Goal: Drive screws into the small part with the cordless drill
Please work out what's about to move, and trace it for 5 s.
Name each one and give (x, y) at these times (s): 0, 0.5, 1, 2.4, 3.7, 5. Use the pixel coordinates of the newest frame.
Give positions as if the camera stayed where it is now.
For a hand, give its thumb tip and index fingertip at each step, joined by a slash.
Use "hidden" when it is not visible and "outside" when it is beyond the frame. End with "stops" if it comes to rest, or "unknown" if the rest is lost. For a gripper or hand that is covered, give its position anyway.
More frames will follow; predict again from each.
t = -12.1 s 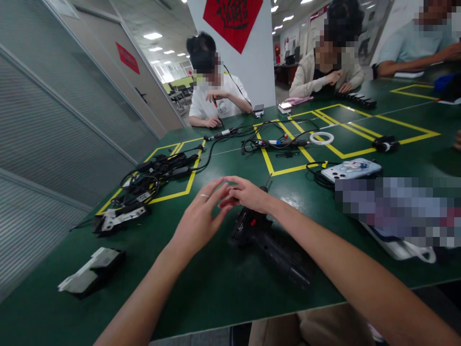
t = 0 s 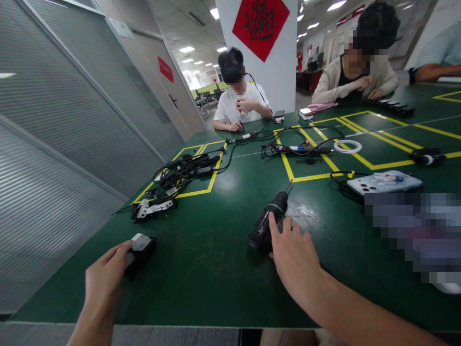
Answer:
black cordless drill: (272, 223) (278, 219) (333, 190) (328, 215) (308, 210) (316, 205)
small black and silver part: (140, 250) (190, 222) (277, 183) (275, 179) (269, 176) (270, 176)
left hand: (130, 244)/(131, 242) (186, 215)/(187, 214) (283, 188)/(285, 184) (278, 182)/(281, 179) (273, 181)/(271, 169) (272, 181)/(271, 169)
right hand: (276, 245)/(269, 215) (280, 235)/(285, 197) (314, 201)/(309, 194) (311, 227)/(310, 227) (294, 221)/(288, 211) (301, 217)/(299, 220)

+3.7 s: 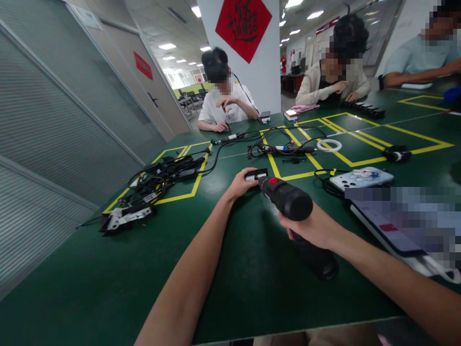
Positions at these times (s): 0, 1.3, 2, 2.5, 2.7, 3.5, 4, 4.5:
black cordless drill: (294, 210) (302, 204) stops
right hand: (280, 222)/(275, 211) (288, 217)/(286, 220) (287, 220)/(293, 228) (288, 219)/(292, 225) (289, 220)/(290, 224) (289, 219)/(289, 223) (289, 219)/(287, 221) (288, 219)/(287, 219)

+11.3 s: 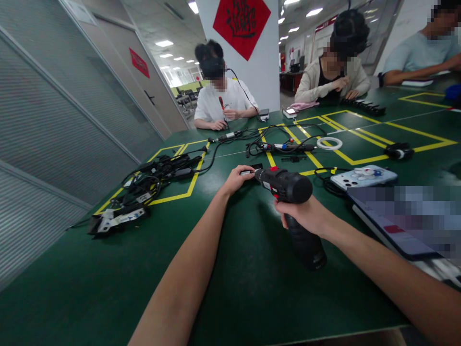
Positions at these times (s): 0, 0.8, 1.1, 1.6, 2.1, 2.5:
right hand: (275, 208)/(275, 212) (275, 210)/(282, 218) (276, 210)/(280, 216) stops

